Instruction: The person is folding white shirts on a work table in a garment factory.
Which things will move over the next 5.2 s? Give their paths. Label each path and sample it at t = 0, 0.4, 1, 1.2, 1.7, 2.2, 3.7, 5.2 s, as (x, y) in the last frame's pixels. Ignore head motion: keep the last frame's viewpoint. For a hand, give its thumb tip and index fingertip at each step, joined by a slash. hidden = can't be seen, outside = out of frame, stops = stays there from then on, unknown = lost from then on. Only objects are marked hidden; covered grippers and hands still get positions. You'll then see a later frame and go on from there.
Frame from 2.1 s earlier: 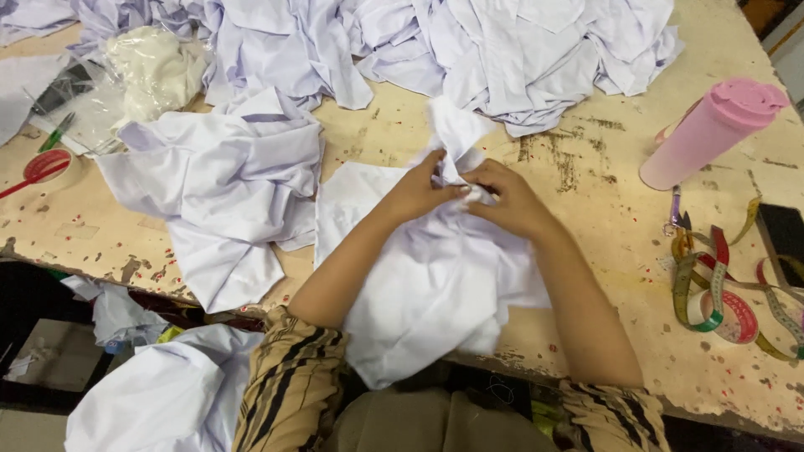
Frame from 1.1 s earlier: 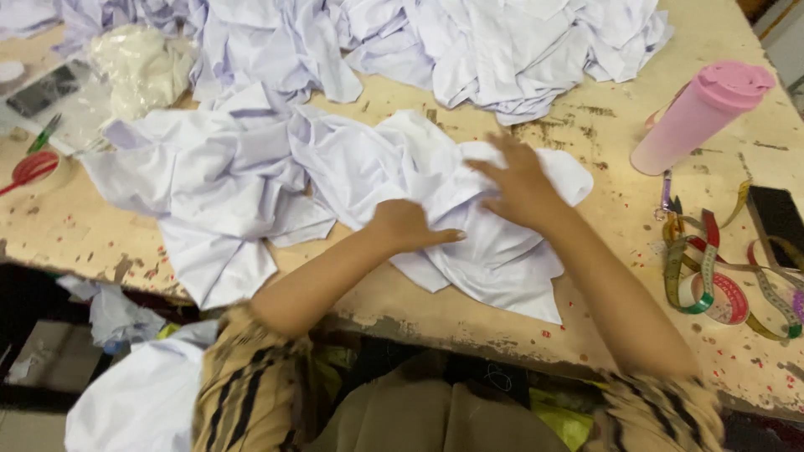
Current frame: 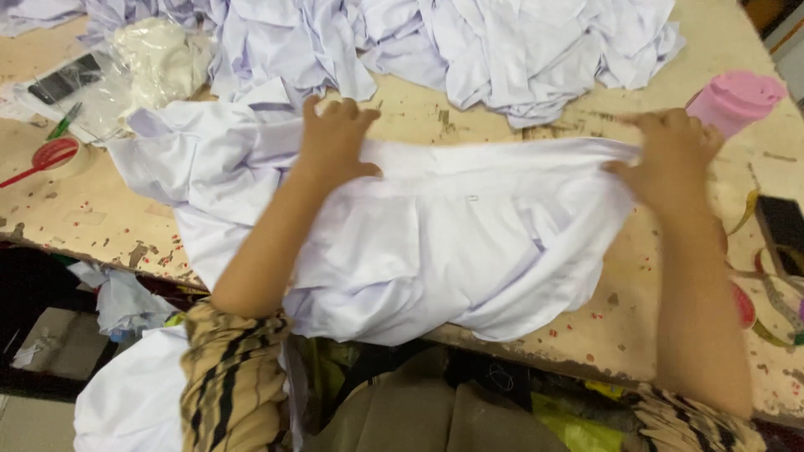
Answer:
white shirt: (452, 239) (438, 265) (426, 251) (468, 118) (476, 163) (474, 188) (482, 169) (409, 155)
left hand: (380, 174)/(376, 113) (391, 224)/(396, 202) (360, 172)/(356, 153) (348, 52)/(339, 47) (337, 120)/(337, 118) (323, 200)/(341, 204) (339, 171)/(337, 171) (387, 87)/(382, 85)
right hand: (602, 167)/(620, 117) (526, 235)/(527, 217) (546, 217)/(557, 212) (603, 104)/(631, 85) (617, 165)/(625, 129) (584, 245)/(571, 235) (645, 229)/(641, 200) (529, 107)/(521, 98)

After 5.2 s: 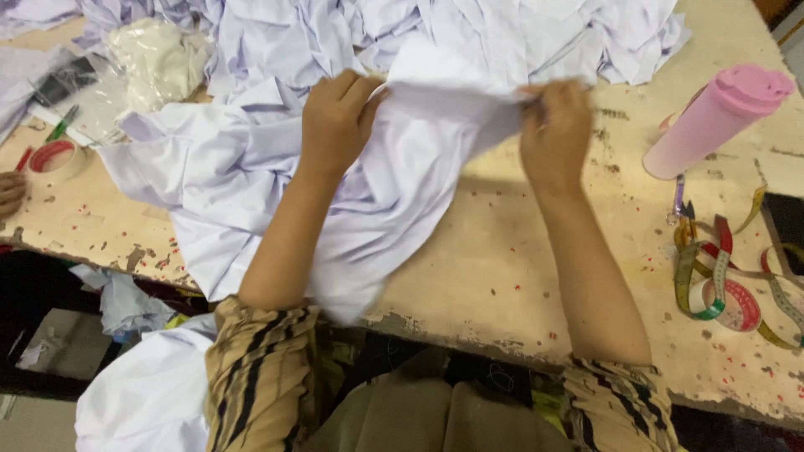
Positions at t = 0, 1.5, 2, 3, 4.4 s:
white shirt: (408, 157) (455, 192) (440, 188) (500, 199) (473, 223)
left hand: (385, 88)/(379, 86) (411, 187)/(418, 178) (435, 203)/(439, 188) (312, 191)/(322, 170) (472, 188)/(474, 167)
right hand: (533, 105)/(524, 96) (538, 208)/(553, 181) (510, 204)/(516, 165) (631, 118)/(626, 116) (526, 144)/(530, 136)

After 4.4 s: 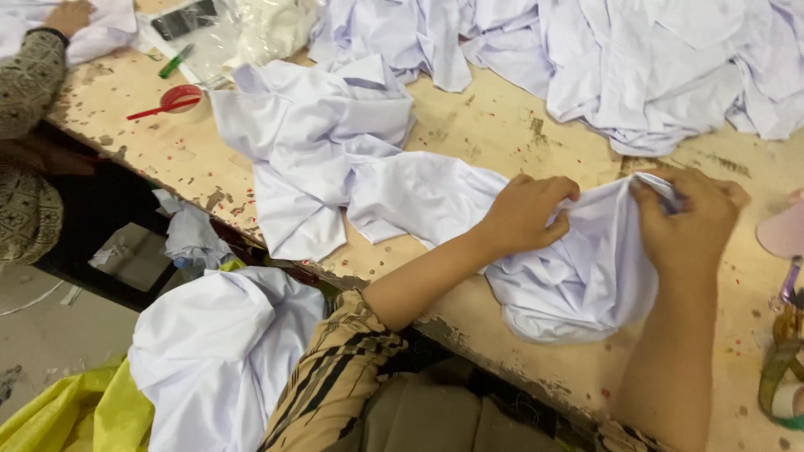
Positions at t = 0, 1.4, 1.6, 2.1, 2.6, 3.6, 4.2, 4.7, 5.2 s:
white shirt: (553, 251) (588, 217) (551, 224) (557, 224) (576, 226) (559, 173) (619, 215) (610, 229) (598, 239)
left hand: (563, 214)/(571, 192) (412, 196)/(410, 191) (408, 224)/(411, 215) (414, 195)/(415, 179) (381, 150)/(385, 155) (408, 219)/(413, 211) (459, 204)/(476, 176) (460, 215)/(465, 197) (500, 224)/(513, 197)
right hand: (640, 181)/(648, 173) (758, 197)/(796, 180) (695, 196)/(709, 201) (717, 206)/(721, 200) (783, 229)/(790, 233) (745, 267)/(724, 257) (756, 237)/(760, 234) (721, 248)/(728, 235) (592, 291)/(577, 262)

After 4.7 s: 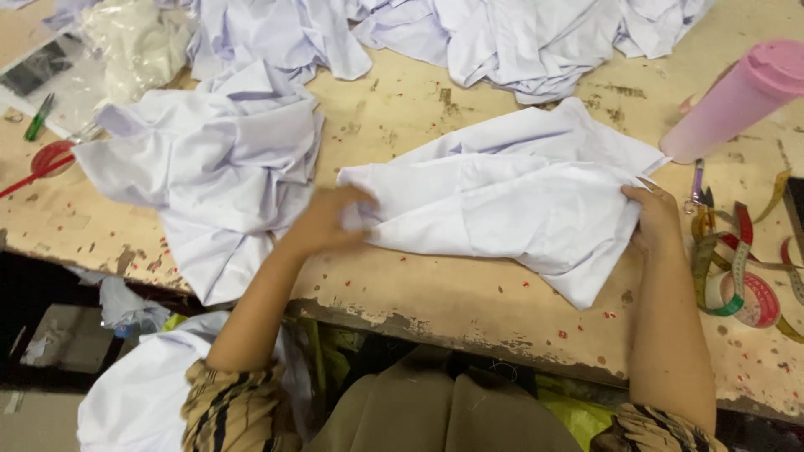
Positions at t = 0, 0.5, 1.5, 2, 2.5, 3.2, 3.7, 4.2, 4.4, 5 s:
white shirt: (521, 198) (509, 215) (447, 206) (505, 228) (496, 199) (481, 234) (480, 215) (526, 223) (557, 230) (512, 219)
left hand: (369, 230)/(371, 209) (412, 227)/(418, 196) (372, 180)/(350, 141) (269, 163)/(232, 174) (291, 96)/(272, 43) (319, 175)/(286, 147) (321, 123)/(319, 105) (387, 238)/(394, 225) (395, 207)/(381, 204) (379, 265)/(370, 240)
right hand: (621, 191)/(625, 175) (510, 273)/(491, 247) (536, 229)/(572, 191) unknown

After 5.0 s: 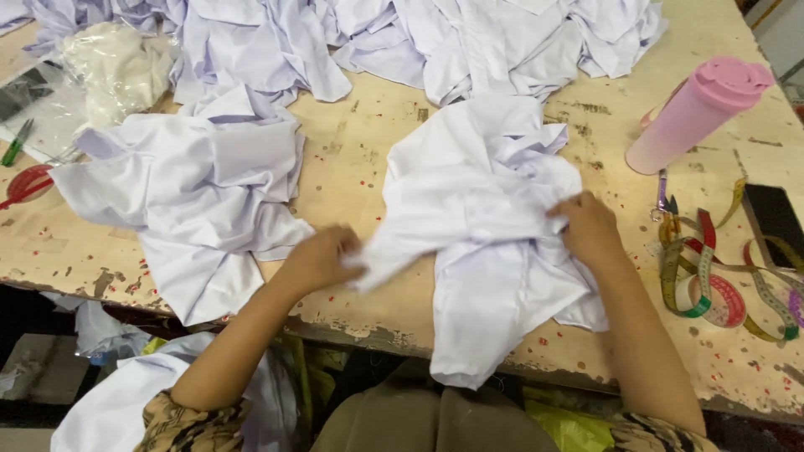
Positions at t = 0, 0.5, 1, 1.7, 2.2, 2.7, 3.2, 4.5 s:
white shirt: (490, 226) (487, 229) (492, 238) (468, 231) (474, 236) (476, 235) (489, 244) (451, 230)
left hand: (363, 273)/(354, 250) (410, 194)/(399, 177) (411, 214)/(423, 250) (402, 186)/(388, 176) (396, 200)/(397, 182) (416, 220)/(413, 201) (426, 173)/(427, 183) (426, 180)/(416, 180)
right hand: (567, 231)/(551, 217) (489, 216)/(488, 206) (575, 221)/(571, 217) (517, 216)/(521, 203) (550, 235)/(549, 225) (449, 227)/(442, 194) (437, 230)/(426, 217) (409, 256)/(397, 255)

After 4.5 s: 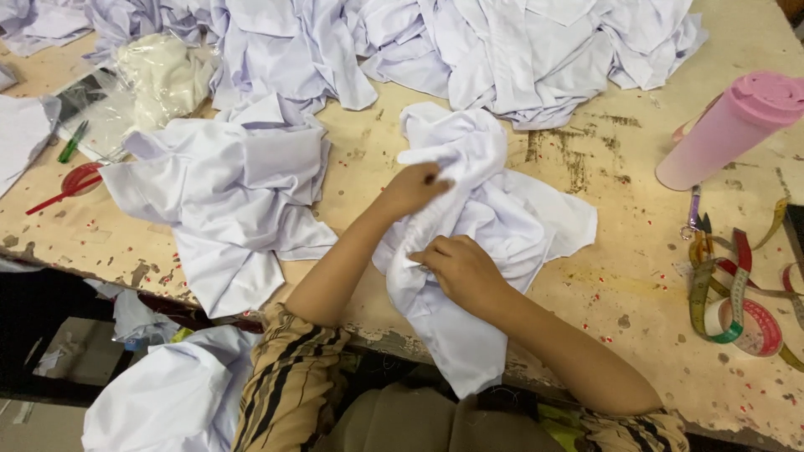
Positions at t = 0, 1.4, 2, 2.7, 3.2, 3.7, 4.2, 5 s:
white shirt: (471, 239) (455, 249) (455, 255) (454, 257) (463, 252) (460, 252) (465, 252) (476, 241)
left hand: (448, 189)/(438, 188) (429, 222)/(433, 189) (425, 245)/(430, 221) (397, 257)/(407, 254) (420, 276)/(409, 220) (405, 266)/(399, 214) (425, 255)/(423, 249) (408, 192)/(414, 190)
right hand: (427, 262)/(415, 260) (455, 211)/(452, 214) (451, 225)/(452, 219) (443, 241)/(444, 234) (441, 241)/(442, 235) (438, 240)/(438, 235) (483, 193)/(463, 186) (486, 224)/(486, 195)

